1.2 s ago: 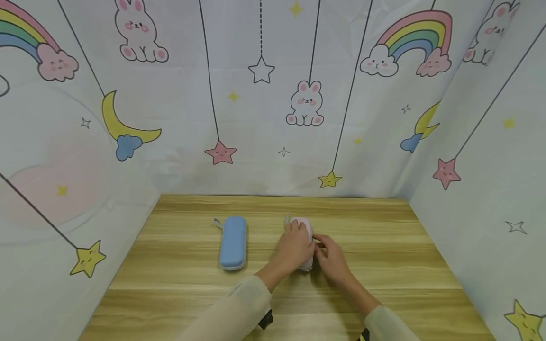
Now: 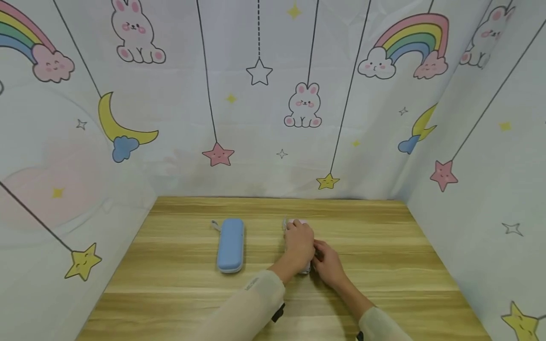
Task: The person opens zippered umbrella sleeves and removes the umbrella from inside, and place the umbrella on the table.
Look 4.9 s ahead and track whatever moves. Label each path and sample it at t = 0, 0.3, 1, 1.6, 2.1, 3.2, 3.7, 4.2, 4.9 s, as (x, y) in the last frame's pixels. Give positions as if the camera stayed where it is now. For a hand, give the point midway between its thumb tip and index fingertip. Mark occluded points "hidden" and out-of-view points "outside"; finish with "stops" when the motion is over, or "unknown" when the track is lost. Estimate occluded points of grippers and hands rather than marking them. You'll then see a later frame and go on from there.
left hand: (301, 237) (303, 238) (301, 233) (292, 229) (283, 225) (265, 228) (263, 233) stops
right hand: (303, 247) (304, 247) (301, 249) (302, 247) (307, 245) (309, 247) (311, 247) (310, 242) (299, 237)

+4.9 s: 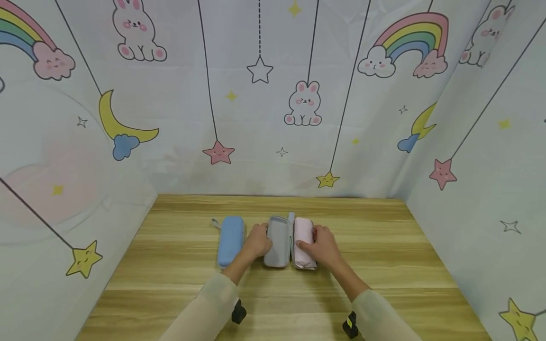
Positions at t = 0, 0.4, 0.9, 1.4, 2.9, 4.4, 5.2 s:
folded pink umbrella: (305, 242) (304, 242) (304, 242) (306, 243) (316, 229) (341, 237) (344, 242)
left hand: (263, 231) (263, 231) (264, 232) (265, 233) (266, 229) (267, 228) (274, 226)
right hand: (299, 235) (298, 235) (299, 236) (300, 237) (311, 221) (335, 229) (337, 234)

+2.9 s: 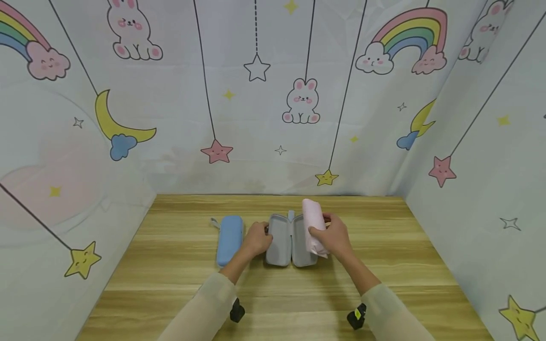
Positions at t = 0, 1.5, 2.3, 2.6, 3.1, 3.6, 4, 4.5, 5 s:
folded pink umbrella: (315, 227) (340, 236) (343, 240) stops
left hand: (265, 228) (266, 227) (272, 225) (273, 224) (268, 221) (257, 214) (241, 212) (226, 213) (217, 229)
right hand: (310, 220) (334, 228) (337, 232) (337, 232) (338, 231) (335, 221) (321, 219) (302, 218) (281, 220)

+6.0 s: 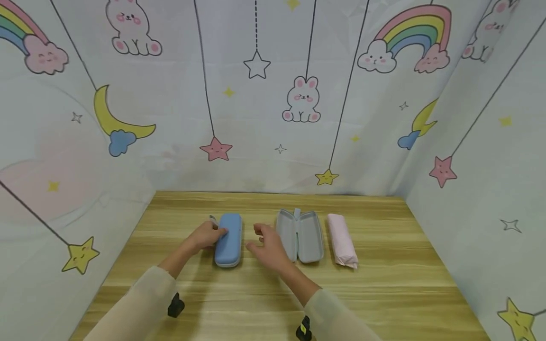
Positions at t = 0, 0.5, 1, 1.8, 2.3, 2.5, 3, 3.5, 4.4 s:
left hand: (220, 230) (222, 232) (223, 234) (224, 230) (225, 225) (228, 224) (233, 225) (236, 230) (236, 238)
right hand: (246, 231) (239, 239) (234, 245) (233, 244) (232, 245) (235, 244) (245, 232) (248, 226) (248, 231)

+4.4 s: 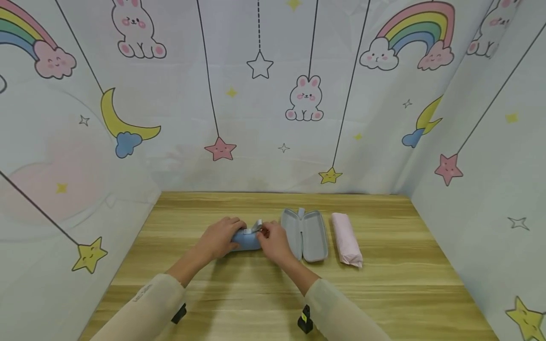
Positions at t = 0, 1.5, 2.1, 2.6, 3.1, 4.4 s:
blue zippered umbrella case: (240, 240) (240, 240) (239, 240) (239, 240) (238, 240) (227, 242)
left hand: (241, 237) (240, 238) (237, 238) (237, 238) (238, 237) (226, 238)
right hand: (253, 230) (253, 230) (256, 232) (258, 232) (259, 232) (249, 243)

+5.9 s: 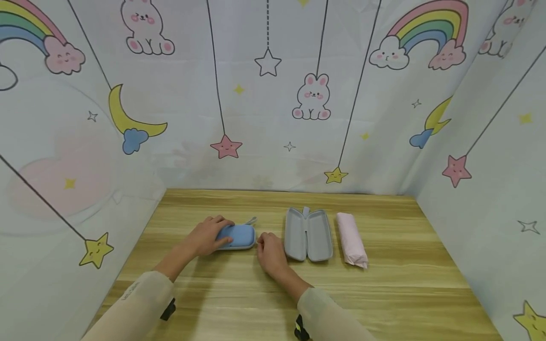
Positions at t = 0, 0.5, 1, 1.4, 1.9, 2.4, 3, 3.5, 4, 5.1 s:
blue zippered umbrella case: (230, 237) (231, 236) (231, 236) (231, 236) (231, 236) (228, 244) (231, 247) (232, 248) (234, 250) (237, 246)
left hand: (230, 231) (231, 230) (231, 230) (231, 229) (231, 229) (232, 232) (234, 233) (235, 231) (236, 228) (243, 226)

